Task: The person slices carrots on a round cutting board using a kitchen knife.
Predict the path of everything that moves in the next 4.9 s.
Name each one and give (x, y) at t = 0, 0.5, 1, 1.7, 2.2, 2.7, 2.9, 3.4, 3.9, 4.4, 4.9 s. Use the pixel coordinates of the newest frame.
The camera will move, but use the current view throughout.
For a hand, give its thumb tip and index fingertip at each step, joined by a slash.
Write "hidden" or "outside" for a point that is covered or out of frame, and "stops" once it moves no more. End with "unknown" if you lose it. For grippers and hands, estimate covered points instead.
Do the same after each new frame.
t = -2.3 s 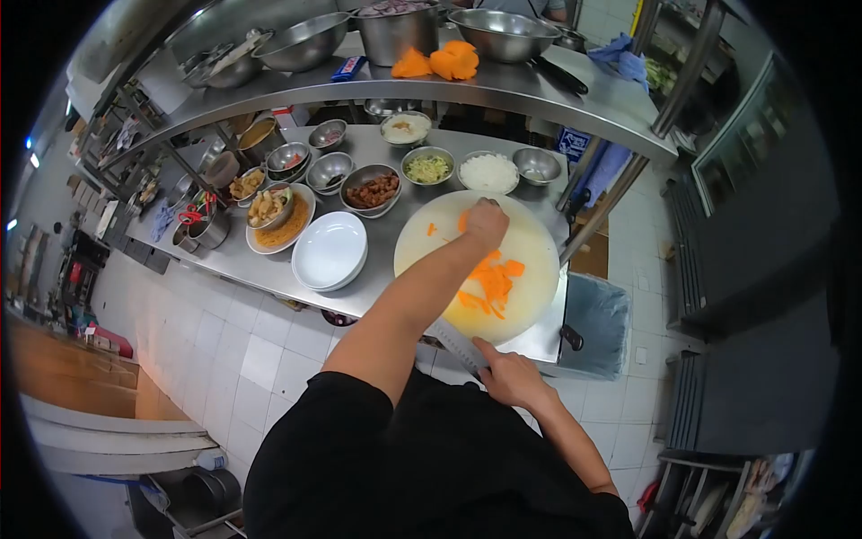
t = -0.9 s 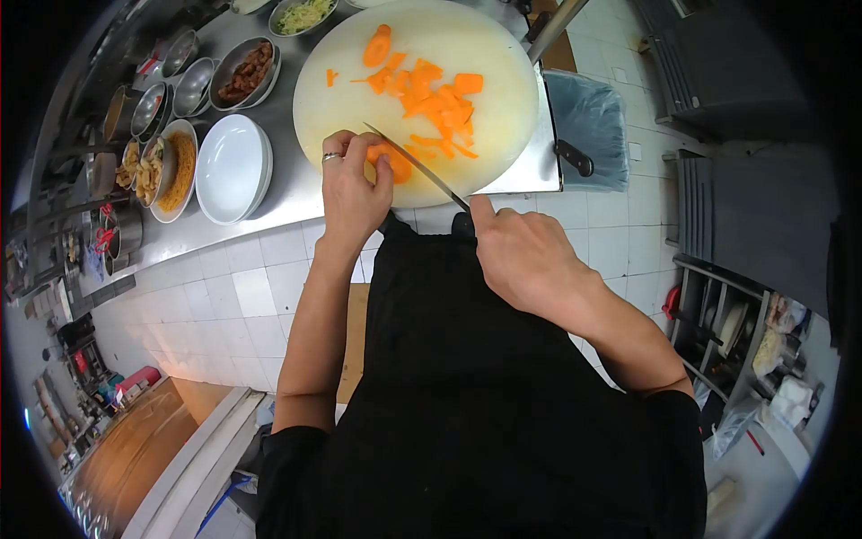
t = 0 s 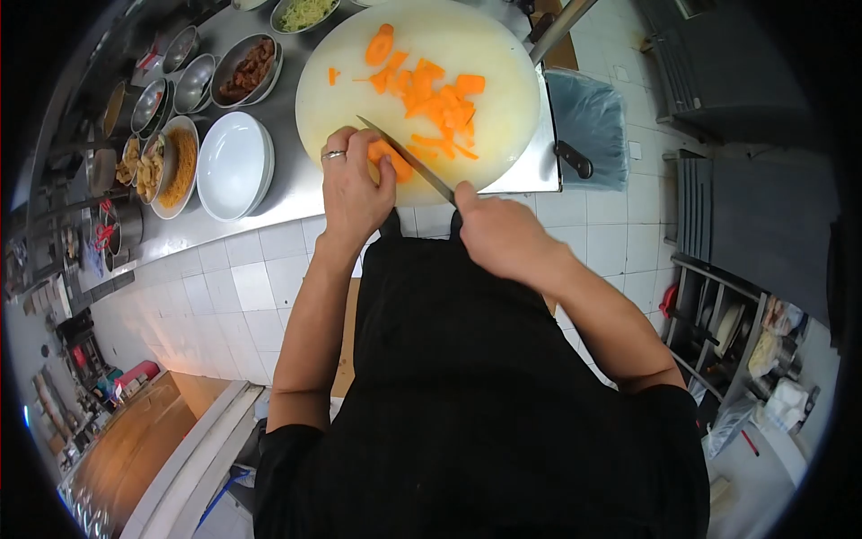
kitchen knife with red handle: (424, 171) (420, 179) (451, 226) (419, 176) (433, 187) (443, 221) (439, 215) (456, 159) (414, 166) (427, 202) (427, 205)
carrot chunk: (392, 162) (390, 172) (395, 174) (395, 172) (383, 170) (378, 175) (378, 176) (390, 130) (367, 156) (364, 170) (366, 170)
left hand: (380, 149)/(378, 130) (380, 170)/(377, 154) (389, 175)/(388, 161) (388, 174)/(390, 156) (382, 178)/(369, 163) (382, 180)/(370, 169) (383, 180)/(371, 169) (399, 163)/(387, 130) (374, 167)/(352, 141) (366, 174)/(358, 165) (370, 175)/(362, 165)
right hand: (477, 218)/(477, 202) (465, 241)/(469, 221) (492, 283)/(494, 274) (462, 225)/(463, 212) (489, 253)/(478, 208) (482, 285)/(469, 240) (479, 279)/(469, 233) (495, 203)/(483, 175) (451, 206)/(442, 181) (467, 258)/(454, 219) (465, 260)/(457, 220)

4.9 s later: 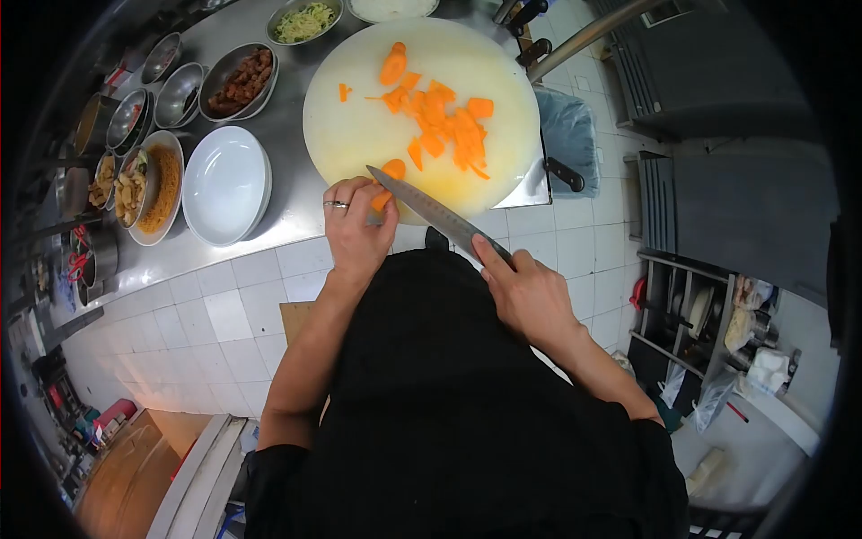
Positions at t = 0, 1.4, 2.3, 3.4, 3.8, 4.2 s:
kitchen knife with red handle: (448, 224) (465, 243) (458, 199) (451, 230) stops
carrot chunk: (385, 190) (403, 186) (405, 191) (396, 186) stops
left hand: (387, 195)/(382, 186) (401, 188)/(396, 170) (412, 187)/(410, 163) (390, 180)/(381, 169) (391, 181)/(389, 168) (390, 181)/(391, 170)
right hand: (487, 274)/(479, 237) (494, 288)/(485, 257) (488, 241)/(478, 232) (485, 280)/(480, 257) (485, 281)/(479, 258) (488, 281)/(485, 266)

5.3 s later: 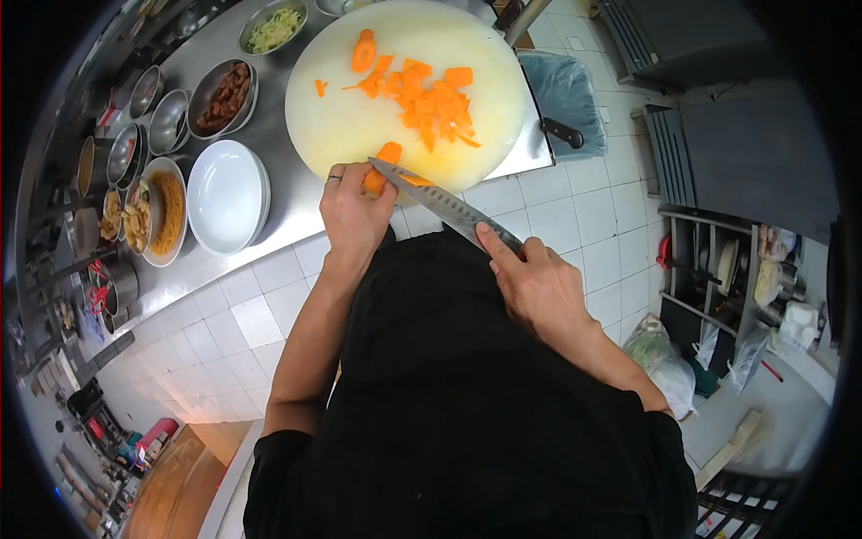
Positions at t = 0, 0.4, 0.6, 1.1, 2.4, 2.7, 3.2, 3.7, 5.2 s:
kitchen knife with red handle: (457, 213) (454, 210) (446, 199) (459, 159) (447, 180) (452, 207) (450, 204) (428, 171) (434, 195)
left hand: (387, 177)/(374, 162) (386, 178)/(374, 166) (387, 178)/(372, 166) (370, 167)/(358, 153) (380, 181)/(368, 158) (387, 175)/(370, 169) (385, 172)/(369, 167) (387, 174)/(369, 170) (375, 179)/(364, 169)
right hand: (495, 266)/(483, 227) (495, 260)/(481, 222) (488, 247)/(476, 210) (494, 193)/(479, 175) (489, 235)/(481, 202) (490, 255)/(483, 219) (494, 254)/(486, 217) (473, 208)/(466, 180) (481, 234)/(484, 229)

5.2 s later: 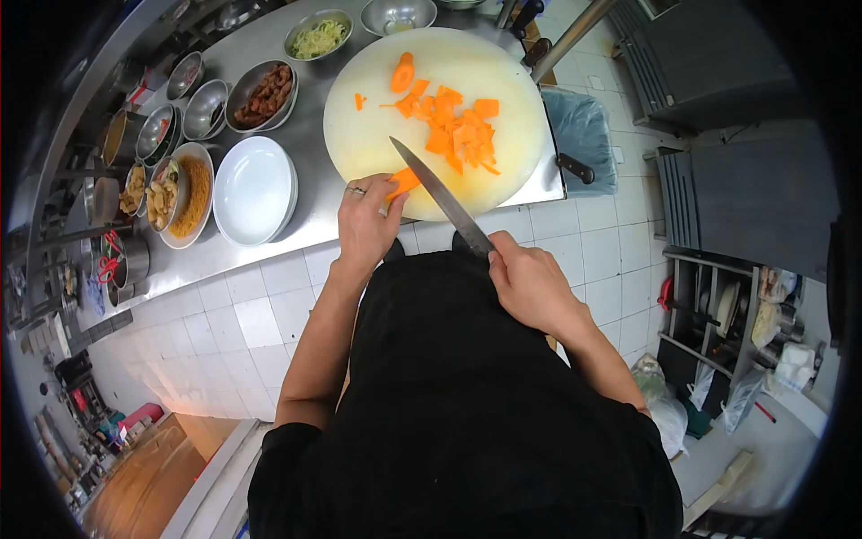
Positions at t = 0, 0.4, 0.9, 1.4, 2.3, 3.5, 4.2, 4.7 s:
kitchen knife with red handle: (455, 213) (452, 224) (449, 224) (451, 225) (450, 225) (470, 231) (463, 228) (457, 224)
right hand: (495, 253)/(498, 249) (493, 265)/(501, 263) (493, 272)/(501, 267) (494, 273)/(504, 267) (493, 273)/(503, 269) (491, 254)/(510, 270) (482, 250)/(503, 267) (475, 246)/(497, 266)

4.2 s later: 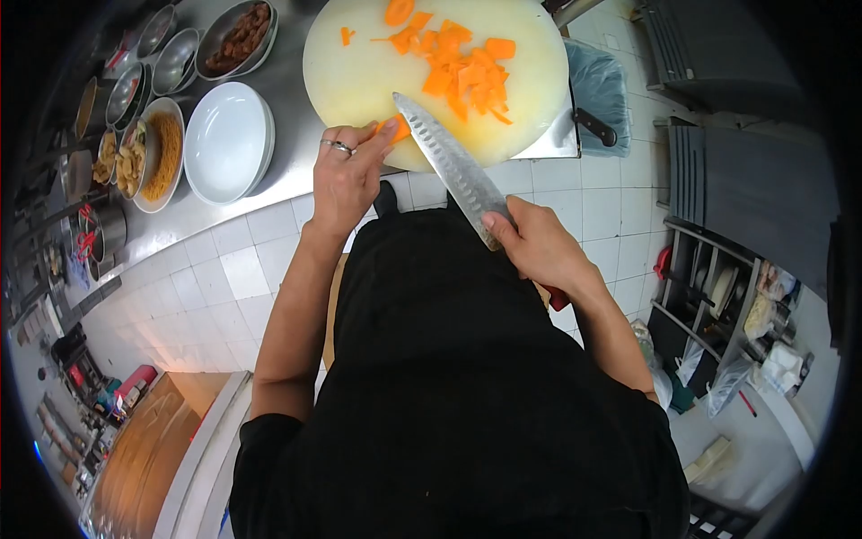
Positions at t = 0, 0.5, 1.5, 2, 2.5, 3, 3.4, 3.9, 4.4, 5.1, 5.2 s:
kitchen knife with red handle: (465, 183) (458, 179) (451, 169) (445, 165) (445, 163) (450, 167) (455, 173) (459, 168) (467, 173) (461, 178) (458, 176)
right hand: (486, 212)/(508, 231) (479, 207)/(502, 230) (467, 196)/(494, 219) (462, 191)/(491, 213) (471, 203)/(497, 206) (478, 200)/(502, 208) (479, 202)/(502, 213) (485, 202)/(511, 209) (488, 208)/(511, 222) (483, 212)/(507, 225) (478, 208)/(503, 222)

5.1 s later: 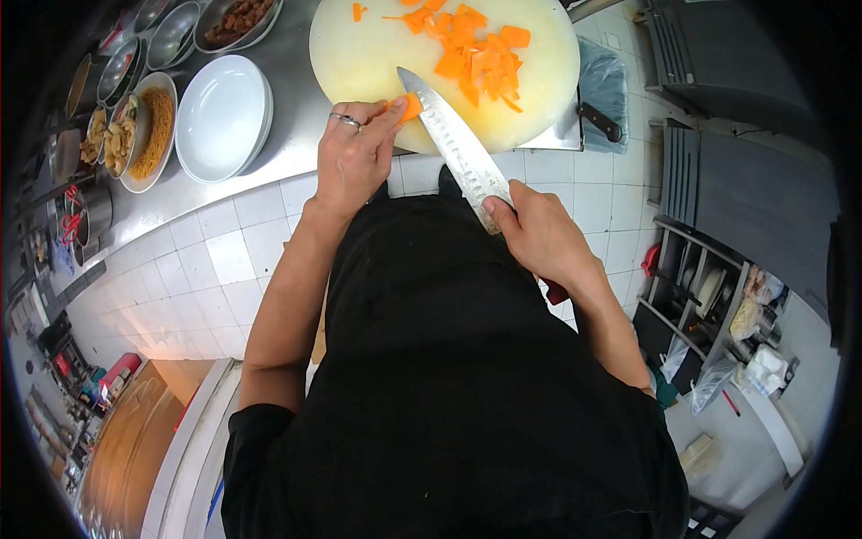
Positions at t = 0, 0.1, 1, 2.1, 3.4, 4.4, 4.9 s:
kitchen knife with red handle: (470, 163) (466, 160) (472, 155) (470, 161) (492, 145) (472, 168) (462, 162)
left hand: (393, 124)/(404, 99) (392, 124)/(404, 98) (393, 122)/(405, 97) (394, 122)/(405, 97) (382, 106)/(386, 96) (385, 119)/(386, 101) (383, 119)/(384, 103)
right hand: (491, 198)/(513, 213) (486, 194)/(509, 210) (492, 190)/(511, 210) (493, 196)/(514, 212) (518, 198)/(539, 205) (492, 201)/(521, 214) (482, 196)/(509, 208)

